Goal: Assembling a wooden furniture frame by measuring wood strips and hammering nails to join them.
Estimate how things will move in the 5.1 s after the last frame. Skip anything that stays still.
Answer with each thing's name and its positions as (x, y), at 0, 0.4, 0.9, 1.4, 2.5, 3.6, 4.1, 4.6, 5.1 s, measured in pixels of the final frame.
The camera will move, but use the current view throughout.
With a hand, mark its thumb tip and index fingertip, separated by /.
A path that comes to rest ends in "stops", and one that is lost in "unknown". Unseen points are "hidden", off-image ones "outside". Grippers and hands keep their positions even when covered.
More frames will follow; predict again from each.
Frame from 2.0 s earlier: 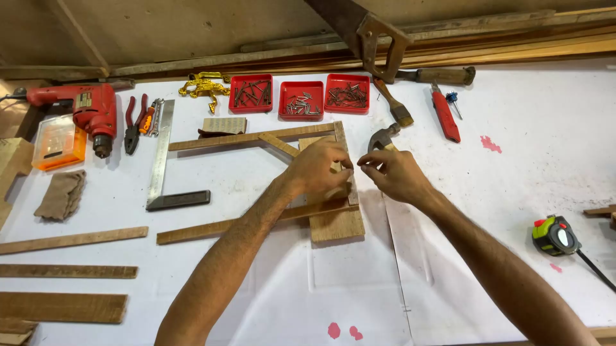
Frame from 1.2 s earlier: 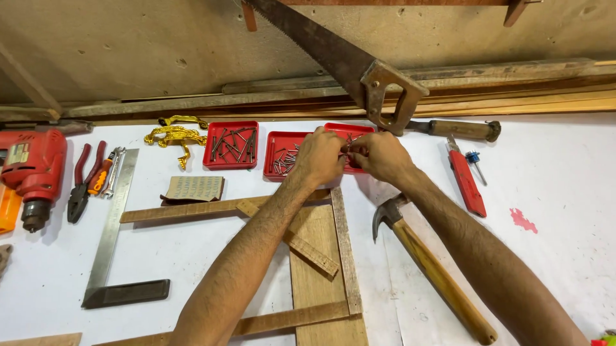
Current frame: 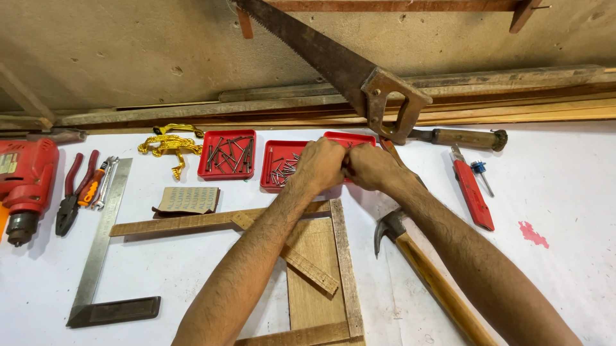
small nail: hidden hidden hidden hidden hidden (367, 230) (377, 319) (375, 326) (365, 328)
left hand: (340, 169)/(335, 165) (335, 171)/(335, 164) (343, 164)/(338, 158) (340, 165)/(337, 147) (344, 164)/(339, 155) (365, 249)/(361, 235) (359, 340)/(358, 321) (363, 334)/(360, 318) (359, 340)/(354, 324)
right hand: (346, 173)/(358, 173) (352, 166)/(359, 159) (355, 161)/(357, 154) (355, 156)/(349, 143) (351, 154)/(351, 150) (377, 225)/(371, 222) (386, 317)/(385, 310) (384, 320)/(382, 312) (373, 325)/(369, 318)

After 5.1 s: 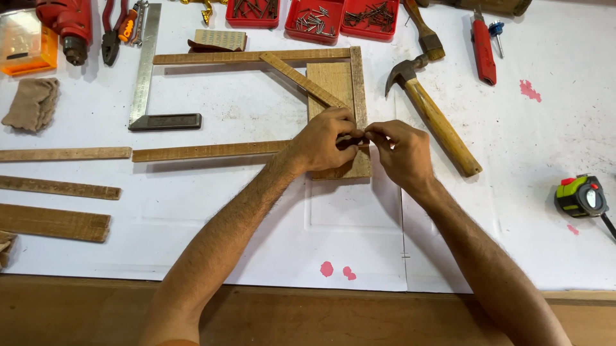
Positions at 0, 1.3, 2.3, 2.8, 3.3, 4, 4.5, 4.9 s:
claw hammer with wooden handle: (430, 113) (426, 120) (417, 131) (411, 141) (425, 129) (413, 146) stops
left hand: (357, 149)/(354, 140) (359, 149)/(356, 138) (361, 144)/(359, 135) (356, 142)/(357, 139) (354, 144)/(356, 141) (354, 145)/(357, 140) (356, 144)/(359, 114) (354, 143)/(359, 116)
right hand: (370, 136)/(367, 130) (421, 127)/(424, 118) (418, 144)/(419, 130) (413, 153)/(412, 135) (425, 145)/(425, 125) (414, 158)/(414, 148) (412, 161)/(410, 150) (414, 156)/(411, 143)

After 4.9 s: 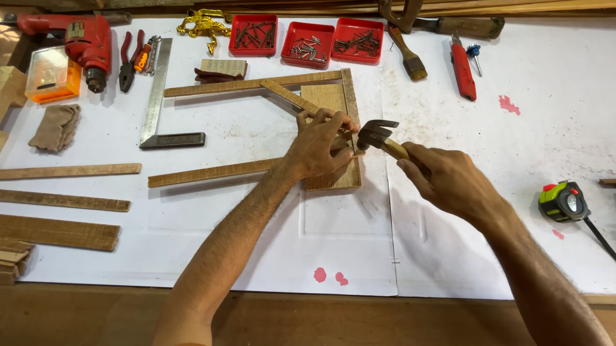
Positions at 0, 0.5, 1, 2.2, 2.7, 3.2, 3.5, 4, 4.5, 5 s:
claw hammer with wooden handle: (400, 154) (436, 144) (443, 135) stops
wooden slat frame: (289, 107) (288, 105) (290, 107) (277, 122) (284, 120) (285, 117) (289, 113) (306, 125) stops
left hand: (349, 155)/(352, 130) (348, 155)/(351, 131) (332, 133)/(341, 117) (330, 161)/(325, 144) (329, 160)/(328, 146) (331, 160)/(329, 142) (339, 158)/(337, 140) (355, 169)/(348, 149) (348, 175)/(346, 148) (350, 170)/(347, 144)
right hand: (402, 163)/(400, 153) (415, 147)/(428, 131) (360, 161)/(360, 127) (356, 139)/(356, 125) (353, 140)/(367, 125) (361, 134)/(361, 139) (378, 127)/(372, 130) (398, 136)/(394, 136) (399, 133)/(395, 135) (401, 128)/(406, 126)

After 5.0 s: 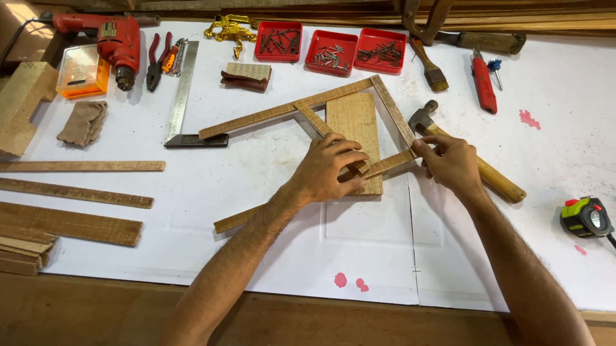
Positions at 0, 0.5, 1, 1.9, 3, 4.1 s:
green and black tape measure: (585, 217) (585, 217) (518, 200) (411, 172) (372, 161) (379, 184)
wooden slat frame: (323, 135) (333, 143) (321, 138) stops
left hand: (366, 186)/(363, 159) (351, 172)/(347, 158) (453, 192)/(456, 180) (378, 141)/(373, 141) (302, 99)/(295, 100) (358, 163)/(334, 132)
right hand: (416, 146)/(420, 144) (428, 144)/(428, 135) (530, 191)/(559, 166) (390, 181)/(392, 153) (359, 173)/(369, 157) (364, 199)/(381, 169)

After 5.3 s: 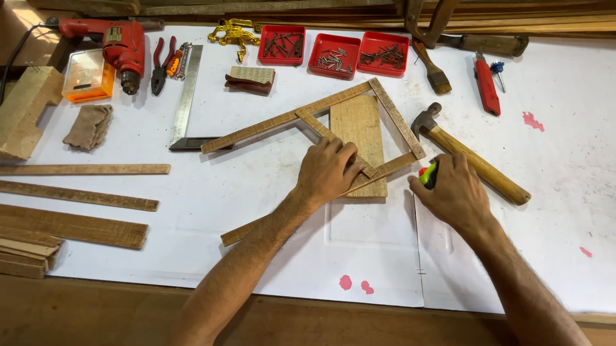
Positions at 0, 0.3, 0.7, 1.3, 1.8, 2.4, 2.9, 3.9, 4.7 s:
green and black tape measure: (429, 175) (442, 180) (445, 182) stops
wooden slat frame: (329, 142) (330, 143) (332, 142) (341, 135) (339, 134) (330, 139) (327, 138) (334, 134) (341, 132)
left hand: (364, 168)/(351, 156) (369, 188)/(354, 157) (368, 189)/(358, 163) (369, 183)/(362, 157) (347, 202)/(345, 159) (337, 188)/(336, 178) (337, 190)/(332, 176) (336, 185)/(328, 176) (332, 182)/(325, 170)
right hand: (409, 183)/(439, 163) (416, 189)/(453, 174) (398, 175)/(411, 144) (387, 174)/(383, 166) (380, 182)/(378, 165) (354, 185)/(356, 173) (348, 190)/(343, 178) (346, 191)/(342, 176) (351, 184)/(349, 173)

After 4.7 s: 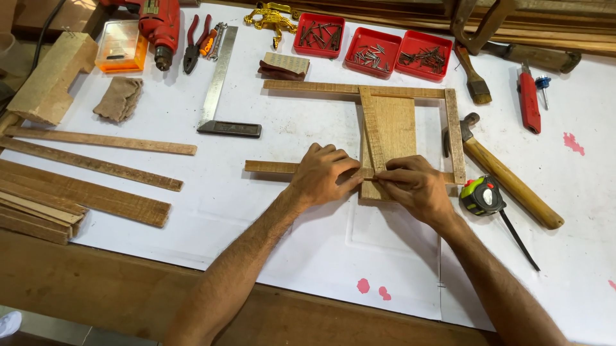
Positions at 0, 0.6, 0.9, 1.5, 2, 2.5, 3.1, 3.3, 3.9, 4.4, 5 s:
short thin wood strip: hidden hidden hidden hidden hidden hidden (23, 189) (13, 191) (20, 186) (26, 176) (21, 182)
left hand: (362, 181)/(354, 169) (361, 182)/(355, 169) (362, 182)/(355, 170) (379, 192)/(375, 165) (382, 188)/(375, 154) (179, 175)/(167, 165) (29, 213)/(24, 200) (32, 212)/(29, 203) (37, 211)/(25, 215) (33, 216)/(20, 219) (1, 225)/outside
right hand: (382, 186)/(381, 174) (386, 182)/(384, 174) (388, 183)/(387, 175) (410, 176)/(410, 157) (409, 183)/(412, 164) (205, 187)/(192, 176) (78, 241)/(65, 221) (64, 223)/(69, 213) (59, 218)/(72, 222) (62, 218)/(70, 209) (42, 203)/(53, 201)

